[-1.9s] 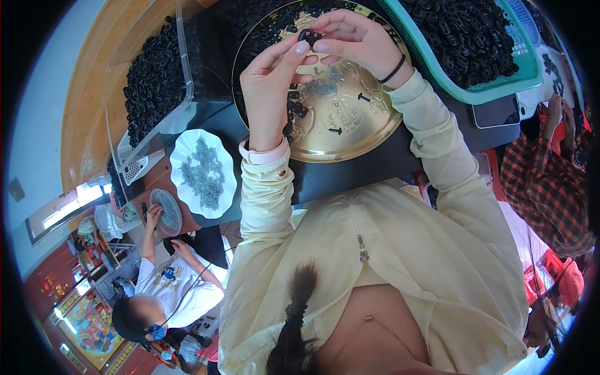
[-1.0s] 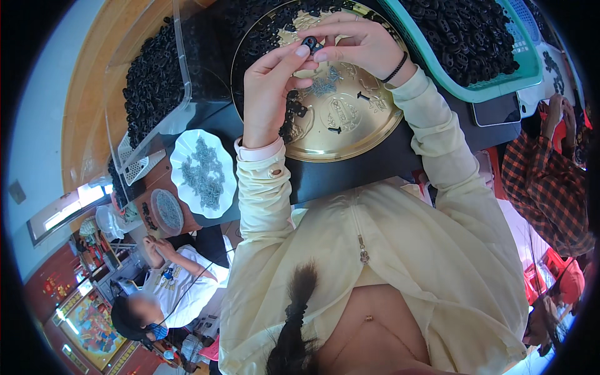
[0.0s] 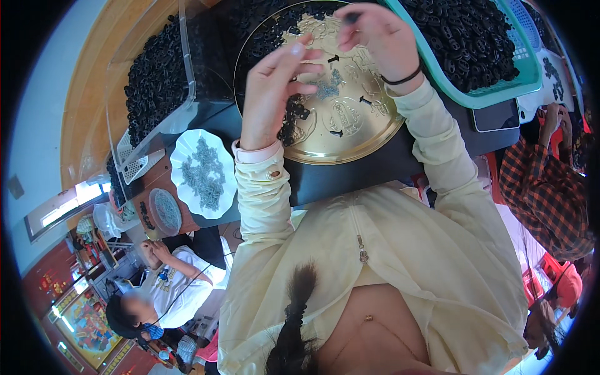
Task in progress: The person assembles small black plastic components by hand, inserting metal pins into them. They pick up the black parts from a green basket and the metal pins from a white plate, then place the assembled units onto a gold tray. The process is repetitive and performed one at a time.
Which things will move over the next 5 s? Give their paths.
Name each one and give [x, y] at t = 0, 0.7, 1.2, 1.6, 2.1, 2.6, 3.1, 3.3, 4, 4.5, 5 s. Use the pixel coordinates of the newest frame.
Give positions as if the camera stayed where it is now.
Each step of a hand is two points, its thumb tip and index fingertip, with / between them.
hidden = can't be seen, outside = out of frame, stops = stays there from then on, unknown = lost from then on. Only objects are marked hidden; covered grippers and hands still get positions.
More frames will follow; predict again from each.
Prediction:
small black plastic insert: hidden hidden [282, 41] [285, 44] [304, 53] [311, 55] [316, 58] [316, 57] [320, 42] [323, 31] [325, 31]
left hand: [297, 49]/[306, 41] [286, 34]/[280, 27] [280, 49]/[276, 44] [283, 51]/[279, 45] [303, 57]/[302, 52] [309, 61]/[308, 48] [312, 63]/[311, 52] [313, 63]/[313, 52] [310, 56]/[308, 48] [267, 50]/[264, 40] [270, 35]/[267, 30]
right hand: [360, 22]/[338, 5] [330, 58]/[316, 48] [337, 63]/[328, 61] [341, 64]/[338, 64] [327, 50]/[325, 44] [328, 51]/[325, 42] [327, 57]/[328, 48] [325, 58]/[325, 47] [321, 50]/[316, 29] [331, 34]/[328, 29] [333, 31]/[324, 24]

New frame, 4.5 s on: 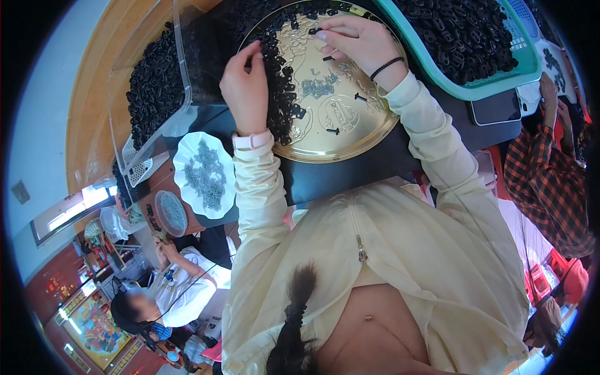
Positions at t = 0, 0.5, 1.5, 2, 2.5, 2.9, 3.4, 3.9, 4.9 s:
left hand: [262, 53]/[258, 43] [264, 38]/[261, 33] [297, 50]/[296, 34] [294, 49]/[294, 31] [295, 48]/[292, 33] [291, 51]/[292, 33] [289, 55]/[297, 37] [293, 58]/[303, 42] [281, 38]/[278, 30]
right hand: [322, 34]/[319, 28] [324, 30]/[315, 24] [319, 38]/[311, 27] [317, 42]/[310, 32] [315, 43]/[311, 32] [308, 52]/[297, 30] [308, 61]/[291, 31] [311, 61]/[294, 38] outside

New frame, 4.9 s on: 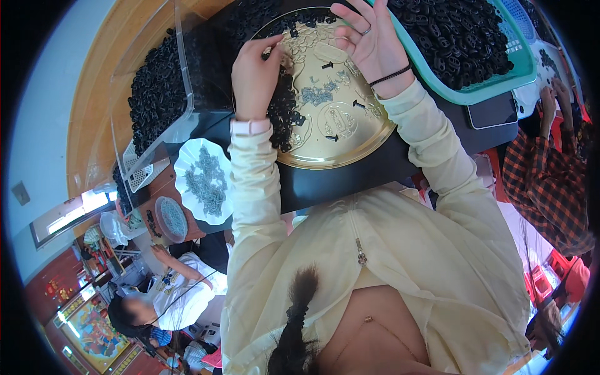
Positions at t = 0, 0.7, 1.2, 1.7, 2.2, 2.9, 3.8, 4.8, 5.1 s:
small black plastic insert: hidden [315, 32] [319, 31] [308, 47] [307, 49] [307, 56] [332, 20] [332, 23] [324, 30]
left hand: [280, 46]/[277, 39] [313, 48]/[312, 43] [313, 76]/[309, 71] [300, 56]/[281, 49] [302, 58]/[279, 54] [296, 57]/[285, 47] [255, 77]/[258, 57] [262, 90]/[257, 75] [257, 64]/[257, 57]
right hand: outside [323, 36]/[318, 29] [325, 34]/[320, 31] [314, 50]/[312, 45] [313, 53]/[311, 48] [313, 58]/[309, 45] [338, 22]/[330, 18] [337, 24]/[328, 19] [327, 35]/[319, 25]

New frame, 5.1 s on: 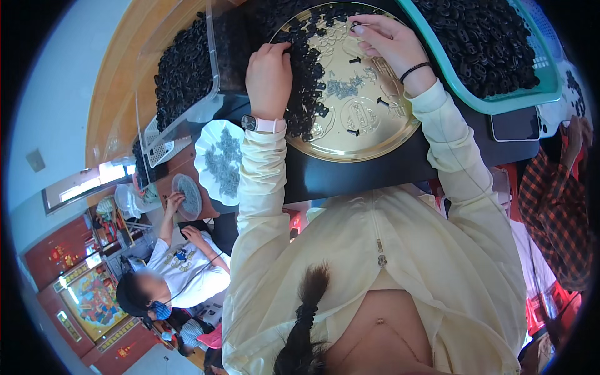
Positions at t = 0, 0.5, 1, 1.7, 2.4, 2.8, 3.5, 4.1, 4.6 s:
small black plastic insert: [355, 25] [347, 35] [335, 42] [334, 45] hidden hidden hidden hidden hidden
black oval plastic buckle: hidden hidden [309, 43] [318, 45] [325, 50] [328, 58] [331, 62] hidden hidden
left hand: [286, 52]/[286, 45] [289, 45]/[284, 42] [301, 45]/[308, 40] [313, 52]/[311, 42] [319, 57]/[319, 46] [318, 62]/[321, 51] [319, 66]/[325, 58] [328, 73]/[326, 58] [317, 65]/[314, 62]
right hand: [358, 30]/[351, 20] [349, 42]/[341, 30] [339, 49]/[333, 35] [338, 51]/[331, 36] [333, 60]/[326, 39] [336, 68]/[321, 41] [334, 70]/[322, 53] outside [342, 34]/[332, 26]

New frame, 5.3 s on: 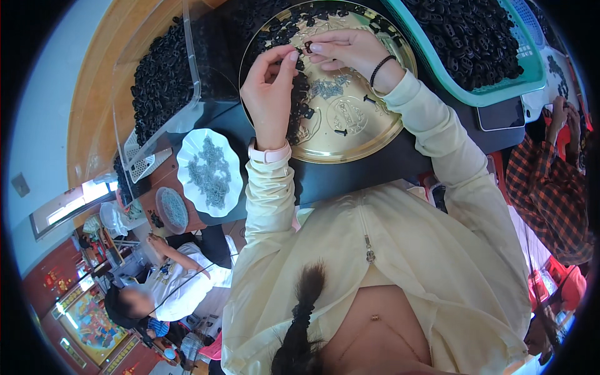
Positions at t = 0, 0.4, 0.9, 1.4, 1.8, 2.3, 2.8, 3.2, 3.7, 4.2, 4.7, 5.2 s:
small black plastic insert: [308, 47] [307, 52] [311, 60] [316, 47] [317, 39] [316, 42] [314, 44] [313, 47] [312, 48] hidden hidden hidden
black oval plastic buckle: hidden hidden hidden hidden hidden [301, 49] [299, 48] [303, 48] [304, 47] [306, 53] [321, 28] [395, 38]
left hand: [295, 57]/[287, 50] [302, 59]/[283, 55] [307, 66]/[291, 65] [274, 29]/[271, 24] [277, 34]/[273, 27] [300, 53]/[300, 40] [295, 51]/[292, 42] [297, 51]/[295, 41] [300, 53]/[298, 38] [297, 57]/[299, 42] [285, 42]/[292, 38] [307, 73]/[304, 64]
right hand: [315, 47]/[306, 40] [314, 53]/[309, 47] [316, 61]/[311, 55] [320, 48]/[315, 45] [323, 42]/[315, 34] [323, 44]/[315, 34] [322, 45]/[314, 36] [319, 50]/[315, 40] [318, 49]/[313, 48] [315, 55]/[297, 38] [338, 23]/[319, 7] outside

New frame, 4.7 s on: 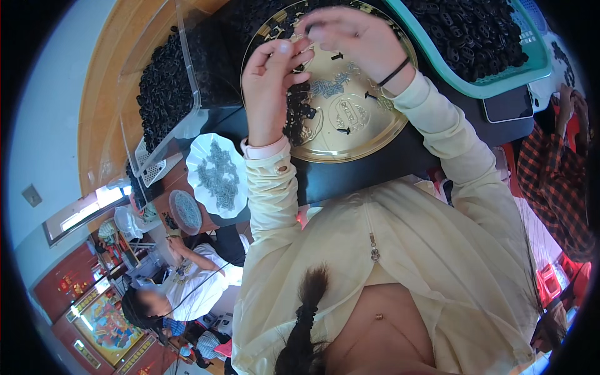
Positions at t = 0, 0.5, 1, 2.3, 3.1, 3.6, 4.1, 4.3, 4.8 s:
black oval plastic buckle: [313, 28] [389, 33] hidden hidden hidden hidden hidden hidden hidden
small black plastic insert: hidden hidden hidden [291, 32] [313, 46] [312, 48] [311, 53] [319, 46] [331, 32]
left hand: [279, 46]/[287, 40] [306, 74]/[303, 64] [303, 70]/[297, 68] [285, 38]/[284, 35] [310, 51]/[305, 44] [310, 52]/[304, 46] [309, 61]/[306, 49] [295, 53]/[296, 41] [267, 42]/[265, 34]
right hand: [328, 22]/[309, 7] outside outside [327, 39]/[321, 34] [325, 45]/[324, 40] [323, 52]/[321, 44] [320, 59]/[317, 50] [326, 49]/[318, 40] [328, 37]/[329, 30]

